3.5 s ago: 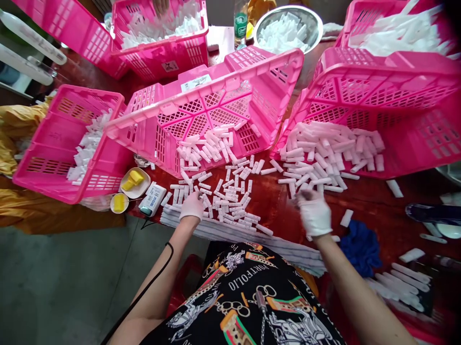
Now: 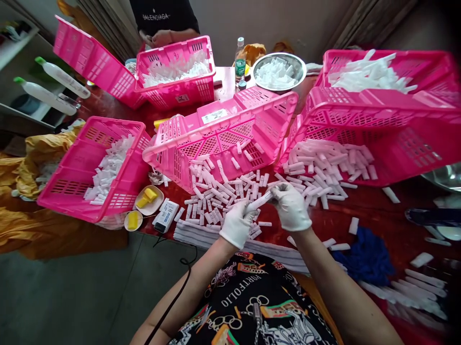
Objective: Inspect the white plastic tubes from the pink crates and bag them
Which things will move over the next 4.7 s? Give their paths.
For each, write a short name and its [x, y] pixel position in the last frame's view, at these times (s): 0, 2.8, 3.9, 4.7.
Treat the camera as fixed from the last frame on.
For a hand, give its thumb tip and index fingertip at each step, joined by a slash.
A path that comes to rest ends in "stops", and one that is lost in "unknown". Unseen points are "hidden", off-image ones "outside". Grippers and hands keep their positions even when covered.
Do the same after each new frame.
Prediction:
left hand: [255, 211]/[254, 202] [242, 206]/[239, 201] [252, 200]/[250, 194] [255, 200]/[253, 193]

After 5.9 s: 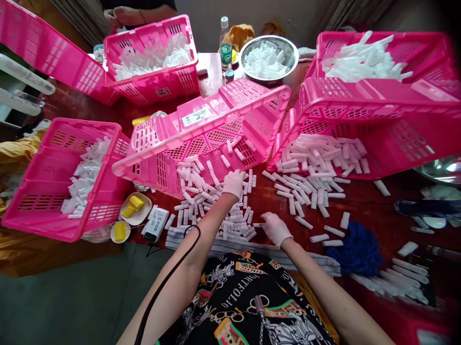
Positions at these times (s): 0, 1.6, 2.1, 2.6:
left hand: [240, 179]/[244, 175] [251, 204]/[258, 219] [230, 185]/[224, 185] unknown
right hand: [259, 220]/[265, 220] [261, 200]/[258, 203] unknown

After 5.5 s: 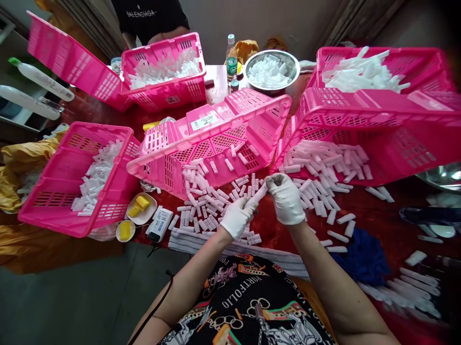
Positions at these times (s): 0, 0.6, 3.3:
left hand: [260, 202]/[257, 205] [253, 201]/[259, 214] [243, 184]/[240, 182]
right hand: [267, 179]/[270, 179] [268, 189]/[264, 191] unknown

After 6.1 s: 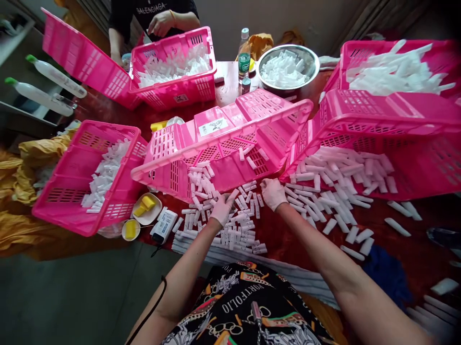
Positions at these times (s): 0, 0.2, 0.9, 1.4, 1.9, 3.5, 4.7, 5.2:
white plastic tube: hidden [247, 203] [267, 214] [261, 207] [263, 219] hidden hidden hidden
right hand: [263, 185]/[261, 184] [269, 189]/[271, 182] [280, 195]/[286, 196] [271, 195]/[272, 202] [266, 199]/[270, 207] [258, 197]/[258, 199] [267, 200]/[266, 199] [275, 204]/[273, 201]

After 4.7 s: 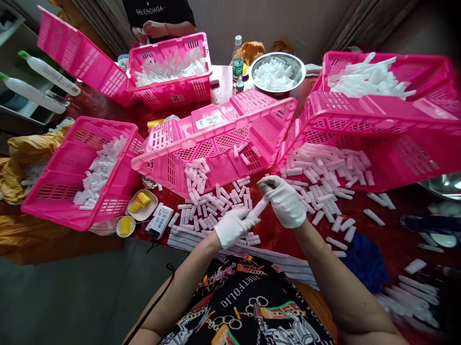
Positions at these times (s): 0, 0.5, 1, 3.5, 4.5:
left hand: [263, 219]/[257, 223] [262, 209]/[258, 221] [261, 205]/[255, 215] [234, 184]/[232, 183] [243, 190]/[242, 187]
right hand: [259, 185]/[258, 185] [266, 188]/[264, 186] [269, 184]/[267, 187] [415, 254]/[414, 258] [270, 189]/[272, 194]

